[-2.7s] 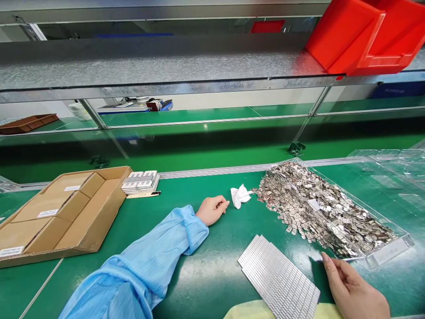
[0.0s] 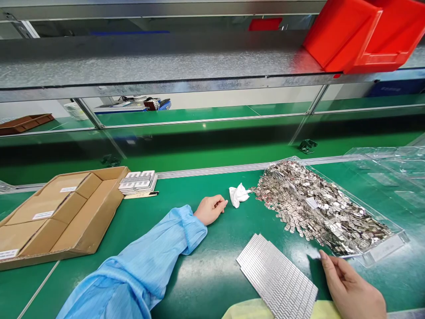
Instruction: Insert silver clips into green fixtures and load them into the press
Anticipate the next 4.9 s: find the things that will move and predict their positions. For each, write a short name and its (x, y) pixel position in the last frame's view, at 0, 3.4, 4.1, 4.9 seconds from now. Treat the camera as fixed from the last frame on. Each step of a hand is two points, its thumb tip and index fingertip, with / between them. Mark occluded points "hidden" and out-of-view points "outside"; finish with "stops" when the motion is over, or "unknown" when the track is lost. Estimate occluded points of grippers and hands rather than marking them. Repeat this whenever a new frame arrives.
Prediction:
green plastic fixture: (110, 160) (232, 227) (229, 239) (242, 281)
small silver clip: hidden hidden (298, 219) (251, 291)
left hand: (227, 202)/(224, 210) (226, 229)/(229, 215) (223, 246)/(230, 213) (249, 301)/(245, 263)
right hand: (320, 258)/(322, 264) (281, 215)/(287, 215) (290, 222)/(292, 227) (254, 290)/(251, 297)

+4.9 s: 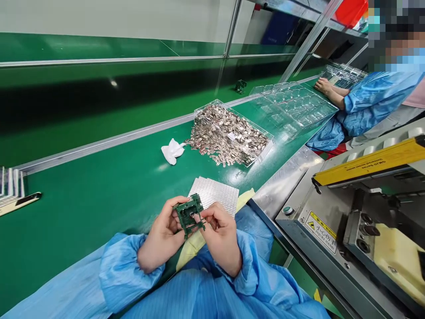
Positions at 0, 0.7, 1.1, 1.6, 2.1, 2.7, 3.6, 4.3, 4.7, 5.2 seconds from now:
green plastic fixture: (190, 215) (192, 220) (191, 222) (194, 227) (214, 240) (228, 196) (231, 193) (216, 202) (219, 205) (219, 208)
small silver clip: (197, 218) (194, 225) (194, 227) (196, 232) (216, 245) (229, 202) (231, 198) (215, 206) hidden hidden
left hand: (196, 225)/(188, 202) (189, 222)/(189, 206) (191, 222)/(189, 208) (200, 226)/(191, 213) (222, 245)/(211, 226) (235, 207)/(224, 190) (237, 203)/(225, 188) (217, 208)/(211, 193) (217, 210)/(215, 195) (217, 211)/(216, 196)
right hand: (198, 216)/(197, 222) (200, 217)/(199, 225) (198, 218)/(203, 220) (198, 229)/(209, 229) (218, 245)/(228, 247) (236, 220)/(229, 226) (221, 222)/(223, 232) (241, 216)/(239, 218) (220, 206)/(219, 208) (229, 208)/(231, 208)

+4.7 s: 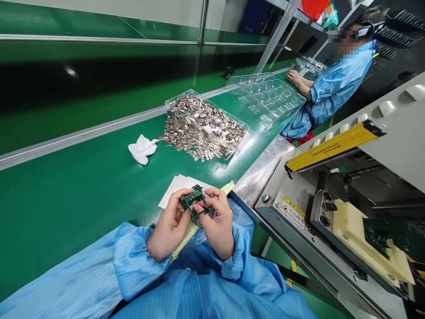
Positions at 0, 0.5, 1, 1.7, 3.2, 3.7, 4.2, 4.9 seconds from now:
green plastic fixture: (196, 203) (195, 206) (289, 273) outside (414, 237) (414, 237) hidden hidden
green plastic fixture: (377, 237) (377, 237) (377, 237) (385, 225) (282, 232) (174, 171) (39, 94) (73, 86)
left hand: (194, 208)/(192, 192) (194, 210)/(193, 193) (249, 239)/(254, 209) outside/(397, 212) (286, 236)/(282, 213) unknown
right hand: (197, 203)/(196, 206) (205, 205)/(208, 204) outside/(299, 251) outside outside (273, 244)/(257, 234) (250, 180)/(235, 184) (217, 153)/(218, 164)

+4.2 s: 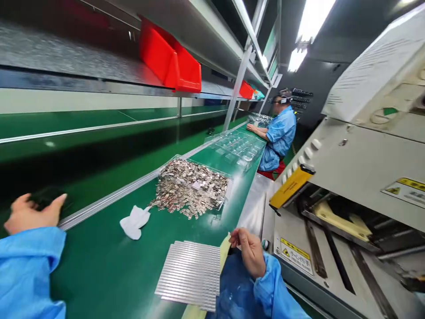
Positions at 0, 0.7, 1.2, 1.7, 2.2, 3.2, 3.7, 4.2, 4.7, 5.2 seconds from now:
green plastic fixture: (44, 198) (82, 186) stops
crumpled white cloth: (135, 222) (135, 222) (135, 222) (135, 222) (135, 222) (101, 242) (105, 236) (105, 235) (91, 238) (91, 238)
handful of silver clips: hidden hidden hidden hidden hidden hidden hidden hidden (201, 178) (169, 199)
left hand: (70, 192)/(33, 191) (45, 212)/(56, 212) (98, 216)/(102, 217) (102, 217)/(101, 217) (103, 217)/(103, 217) (108, 241)/(111, 233) (112, 236)/(114, 227) (113, 237)/(115, 230) (132, 233)/(127, 217) (178, 213)/(157, 189)
right hand: (241, 229)/(230, 236) (206, 207)/(210, 217) (209, 208)/(211, 218) (210, 205)/(211, 215) (213, 201)/(213, 218) (213, 175)/(215, 174) (194, 179)/(198, 171) (194, 175)/(199, 173) (193, 165)/(199, 165) (160, 192)/(162, 191)

